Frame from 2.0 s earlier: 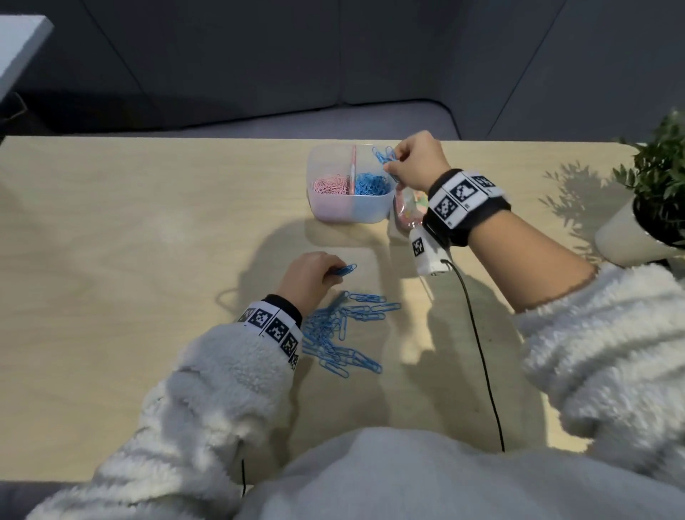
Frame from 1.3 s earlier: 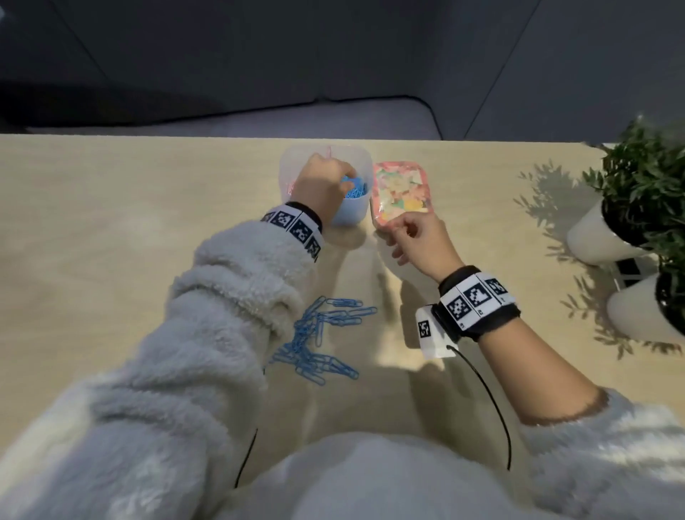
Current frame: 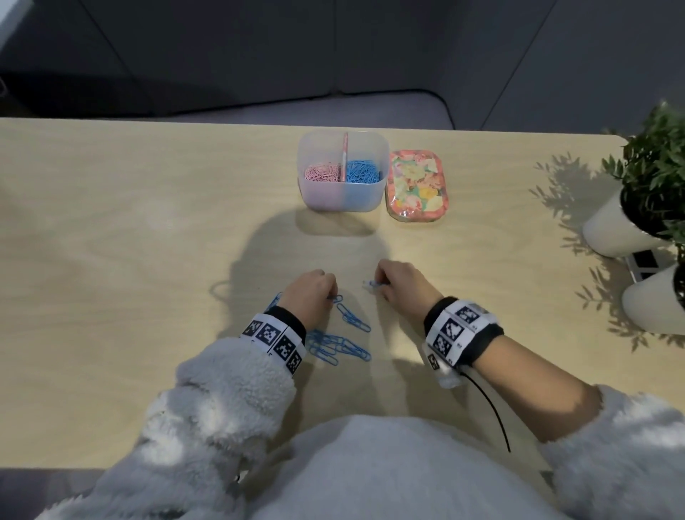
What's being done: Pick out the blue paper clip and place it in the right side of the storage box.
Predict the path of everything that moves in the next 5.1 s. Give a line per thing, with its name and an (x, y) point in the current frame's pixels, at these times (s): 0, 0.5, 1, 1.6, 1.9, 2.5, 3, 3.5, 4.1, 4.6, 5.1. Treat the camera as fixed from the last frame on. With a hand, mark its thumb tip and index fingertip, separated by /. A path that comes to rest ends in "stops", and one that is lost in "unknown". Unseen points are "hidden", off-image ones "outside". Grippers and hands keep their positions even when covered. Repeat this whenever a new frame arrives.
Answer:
blue paper clip: (337, 299) (339, 294) (328, 253) hidden hidden hidden hidden hidden hidden hidden hidden
blue paper clip: (354, 319) (354, 319) (343, 325) (371, 310) hidden hidden hidden hidden hidden hidden hidden
bunch of blue paper clips: hidden hidden hidden hidden hidden hidden hidden (342, 294) (342, 277) (368, 160) hidden
bunch of blue paper clips: hidden hidden hidden hidden hidden hidden hidden (362, 306) (391, 299) (411, 264) (379, 142)
left hand: (328, 294)/(331, 292) (330, 288)/(331, 289) (322, 253)/(330, 249) (360, 171)/(362, 175) (308, 277)/(309, 271) (286, 333)/(281, 313) (345, 350)/(340, 295) (337, 305)/(341, 283) (332, 276)/(334, 271) (368, 166)/(372, 168) (343, 263)/(342, 249)
right hand: (384, 286)/(380, 285) (373, 153)/(369, 150) (353, 323)/(348, 323) (380, 308)/(375, 304) (376, 168)/(375, 167) (298, 340)/(291, 288) (369, 329)/(369, 282) (364, 328)/(361, 292) (392, 300)/(387, 298) (412, 270)/(412, 264) (374, 156)/(379, 158)

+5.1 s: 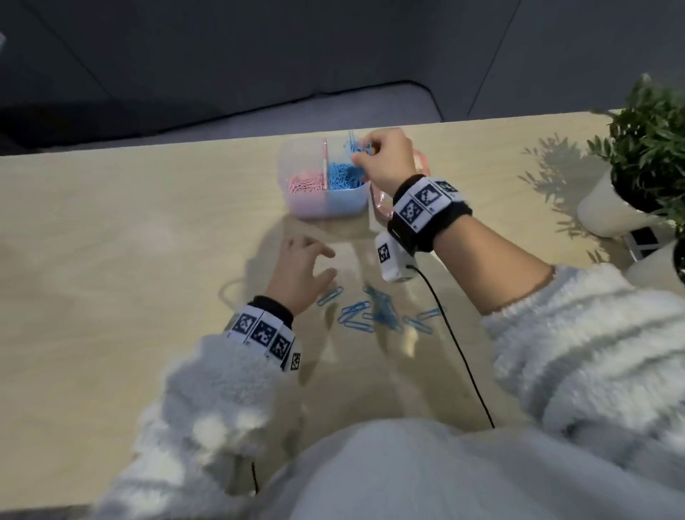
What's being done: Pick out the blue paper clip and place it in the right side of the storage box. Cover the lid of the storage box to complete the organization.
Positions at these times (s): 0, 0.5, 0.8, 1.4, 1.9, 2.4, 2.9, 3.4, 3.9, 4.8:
bunch of blue paper clips: (352, 314) (352, 314) (355, 310) (359, 304) (350, 308) (350, 311) (339, 289) (349, 161) hidden hidden
bunch of blue paper clips: (387, 314) (387, 314) (397, 319) (374, 306) (383, 305) (362, 143) hidden hidden hidden hidden
left hand: (333, 271)/(331, 257) (347, 332)/(326, 287) (356, 328)/(348, 291) (350, 308)/(352, 300) (337, 307)/(337, 299) (336, 304)/(340, 300) (333, 292)/(331, 285) (349, 166)/(339, 157) (289, 156)/(298, 146) (288, 192)/(277, 167)
right hand: (354, 160)/(360, 162) (399, 256)/(408, 258) (408, 328)/(416, 304) (377, 309)/(369, 298) (398, 310)/(384, 305) (352, 155)/(353, 153) (363, 274)/(370, 274) (386, 302)/(384, 298) (372, 171)/(365, 174) (409, 204)/(440, 182)

